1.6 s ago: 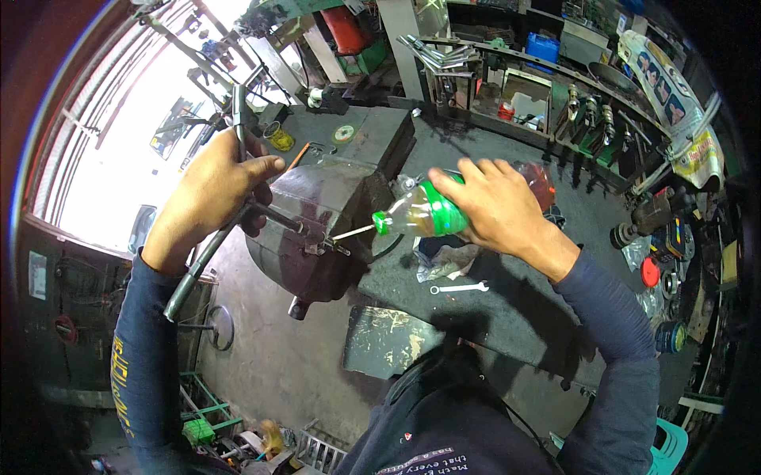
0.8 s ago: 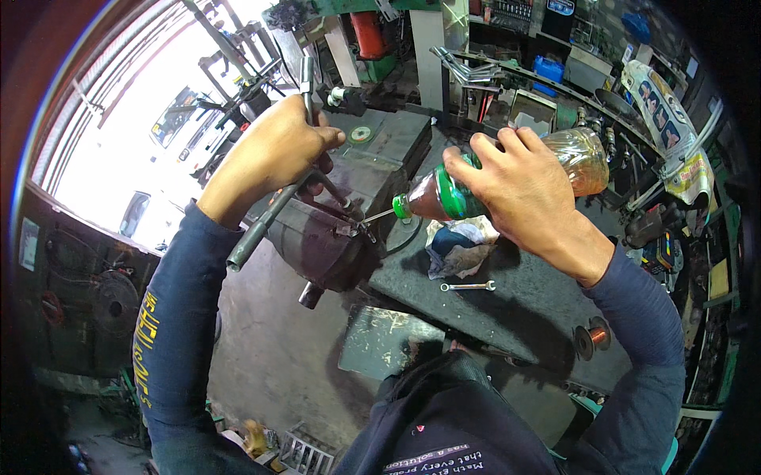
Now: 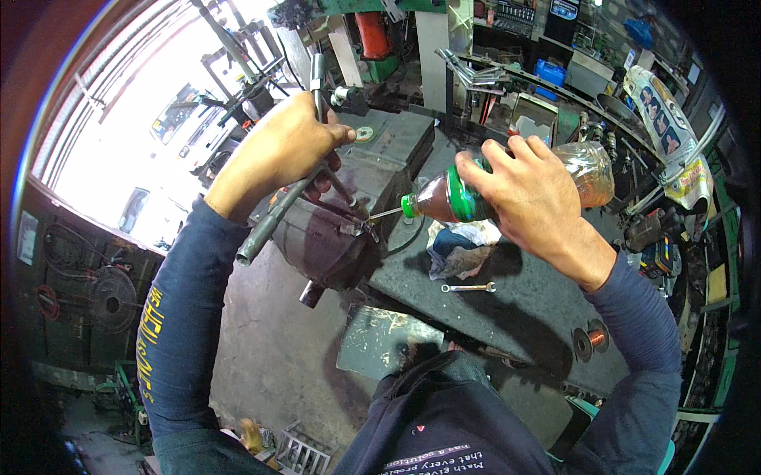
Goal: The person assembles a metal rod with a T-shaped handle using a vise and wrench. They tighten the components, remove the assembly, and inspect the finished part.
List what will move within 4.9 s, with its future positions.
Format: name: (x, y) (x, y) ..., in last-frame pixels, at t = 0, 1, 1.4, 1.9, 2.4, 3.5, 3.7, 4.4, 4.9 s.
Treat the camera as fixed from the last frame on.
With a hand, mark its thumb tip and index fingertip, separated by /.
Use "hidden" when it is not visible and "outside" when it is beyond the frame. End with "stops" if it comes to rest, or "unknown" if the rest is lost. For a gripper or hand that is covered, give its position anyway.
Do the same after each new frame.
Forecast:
plastic oil bottle with green label and nozzle cap: (508, 186) (541, 221) (519, 240) stops
metal Y-shaped socket wrench: (319, 166) (337, 161) (361, 153) (390, 129) (339, 145) (357, 178) (347, 162) (307, 162) (343, 156)
left hand: (347, 133)/(324, 140) (355, 93)/(362, 92) (379, 95)/(381, 102) (325, 234)/(319, 184) (296, 159)/(301, 151) (499, 226)/(485, 203) (281, 143)/(300, 153) (502, 178)/(470, 134) (262, 107)/(286, 115)
right hand: (497, 191)/(466, 159) (532, 220)/(564, 208) (520, 214)/(534, 199) (353, 44)/(371, 75) (343, 55)/(359, 79) (272, 128)/(297, 114) (399, 69)/(434, 84) (275, 239)/(280, 229) (396, 83)/(416, 90)

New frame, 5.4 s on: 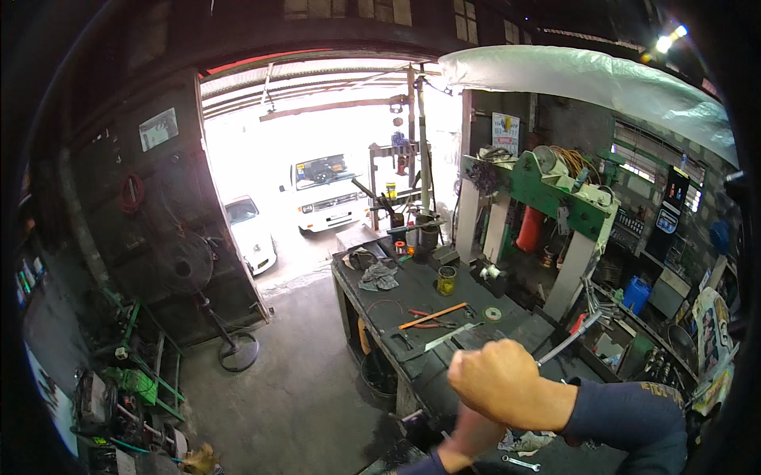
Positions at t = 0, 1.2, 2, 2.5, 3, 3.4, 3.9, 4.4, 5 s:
metal Y-shaped socket wrench: (549, 355) (538, 358) (552, 346) (542, 368) (547, 340) (528, 345) (519, 354) hidden hidden
left hand: (542, 373)/(536, 355) (587, 360)/(582, 325) (531, 305)/(539, 301) (609, 367)/(607, 348) (575, 284)/(582, 289) (581, 323)/(571, 289) (534, 258)/(551, 265) (591, 341)/(587, 311) (607, 313)/(612, 324)
right hand: (470, 380)/(475, 374) (465, 390)/(473, 386) (485, 396)/(487, 384) (503, 330)/(505, 322) (486, 385)/(490, 368) (471, 389)/(480, 386) (524, 384)/(518, 369) (475, 372)/(480, 368) (490, 379)/(493, 364)

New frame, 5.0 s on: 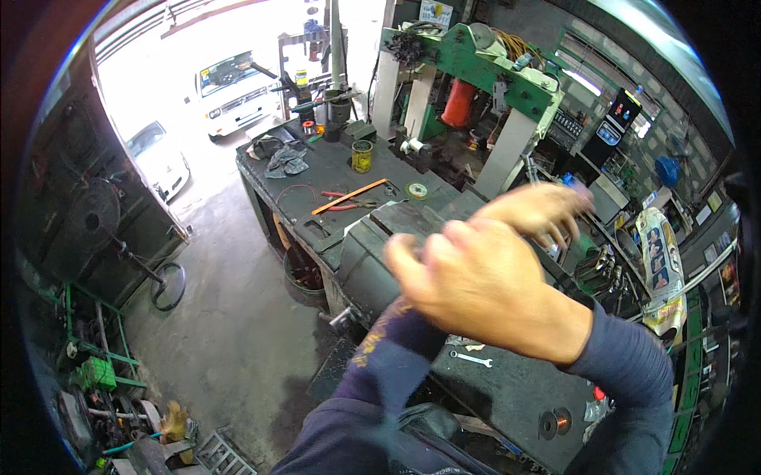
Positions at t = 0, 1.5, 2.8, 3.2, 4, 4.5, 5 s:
metal Y-shaped socket wrench: hidden (508, 250) (503, 237) (496, 260) (503, 261) (508, 261) (489, 237)
left hand: (571, 195)/(573, 210) (584, 300)/(579, 290) (498, 199)/(500, 228) (511, 266)/(500, 259) (503, 249)/(498, 237) (518, 261)/(504, 265) (470, 187)/(470, 215)
right hand: (431, 269)/(434, 247) (466, 167)/(490, 169) (471, 296)/(469, 276) (484, 173)/(486, 169) (436, 266)/(414, 241) (487, 170)/(496, 181) (530, 194)/(530, 211)

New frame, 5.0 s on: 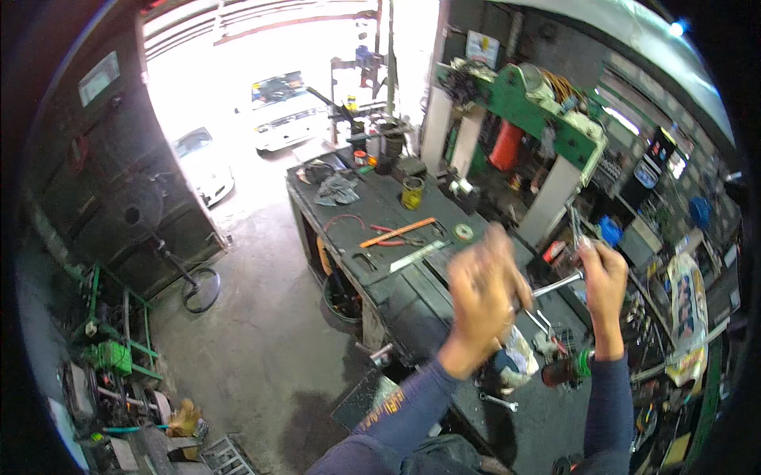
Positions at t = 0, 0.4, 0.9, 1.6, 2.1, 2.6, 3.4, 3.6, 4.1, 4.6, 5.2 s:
metal Y-shaped socket wrench: (535, 293) (556, 286) (544, 309) (575, 264) (548, 279) (511, 324) (554, 293) (554, 297) (552, 307) (550, 304) (548, 301)
left hand: (524, 248)/(521, 274) (560, 248)/(551, 250) (601, 368)/(587, 360) (560, 319)/(547, 320) (568, 273)/(548, 298) (544, 303)/(541, 302) (611, 233)/(602, 255) (523, 249)/(524, 260) (619, 377)/(602, 365) (603, 229)/(588, 243) (616, 344)/(609, 338)
right hand: (576, 251)/(574, 267) (457, 308)/(469, 305) (507, 222)/(527, 229) (494, 331)/(505, 329) (564, 236)/(578, 243) (515, 308)/(505, 295) (555, 331)/(535, 300) (502, 309)/(482, 288) (526, 223)/(527, 223) (511, 324)/(485, 293) (505, 231)/(501, 222)

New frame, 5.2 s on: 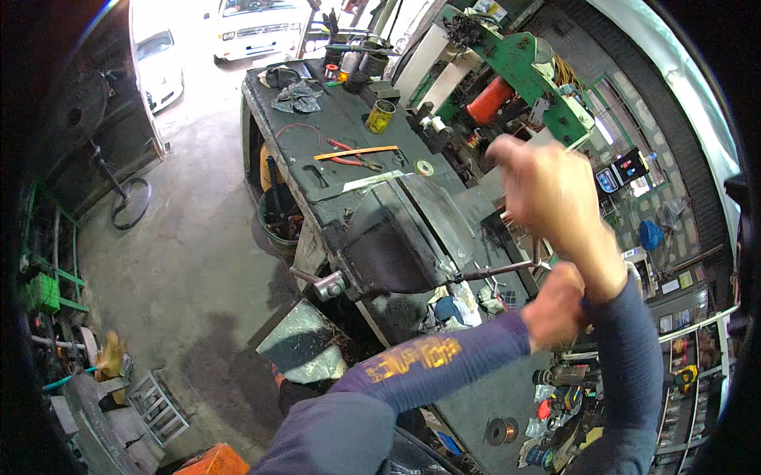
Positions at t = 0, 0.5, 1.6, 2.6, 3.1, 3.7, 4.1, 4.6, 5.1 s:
metal Y-shaped socket wrench: (536, 261) hidden (541, 249) (542, 258) (532, 263) (524, 271) (534, 261) (531, 257) (535, 242)
left hand: (587, 322)/(581, 315) (606, 211)/(587, 232) (610, 212)/(589, 233) (578, 158)/(557, 189) (540, 324)/(546, 303) (573, 348)/(570, 337) (551, 153)/(538, 197) (576, 169)/(557, 201) (573, 253)/(543, 274)
right hand: (517, 176)/(512, 166) (518, 286)/(505, 246) (533, 296)/(519, 255) (583, 284)/(575, 263) (518, 298)/(522, 269) (523, 192)/(517, 181) (583, 295)/(583, 277) (562, 304)/(563, 286) (568, 194)/(552, 175)

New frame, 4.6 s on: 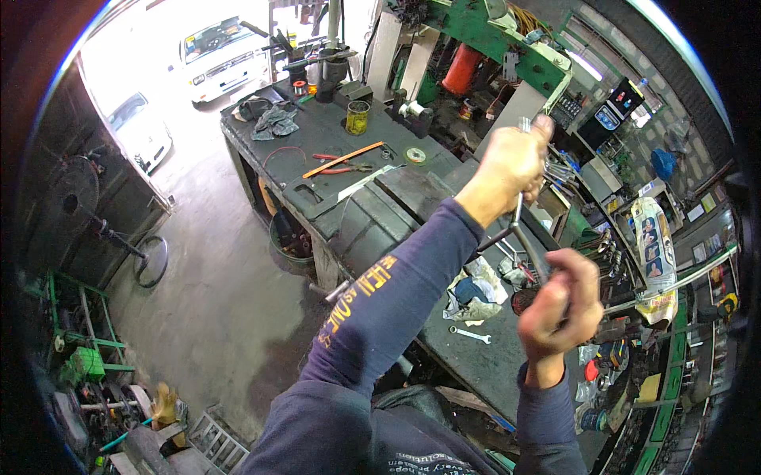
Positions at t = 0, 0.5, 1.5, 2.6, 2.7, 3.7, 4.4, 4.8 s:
metal Y-shaped socket wrench: (516, 226) (515, 209) (537, 226) (515, 235) (511, 235) (504, 214) (526, 217) (523, 231)
left hand: (545, 115)/(534, 155) (552, 213)/(527, 243) (539, 241)/(532, 238) (410, 113)/(437, 184) (432, 92)/(449, 149) (436, 112)/(452, 165) (513, 262)/(502, 212) (474, 185)/(474, 168)
right hand: (559, 270)/(558, 250) (544, 145)/(522, 129) (570, 139)/(544, 115) (563, 185)/(550, 174) (560, 211)/(549, 198) (551, 168)/(540, 144) (560, 258)/(546, 207) (575, 150)/(555, 154)

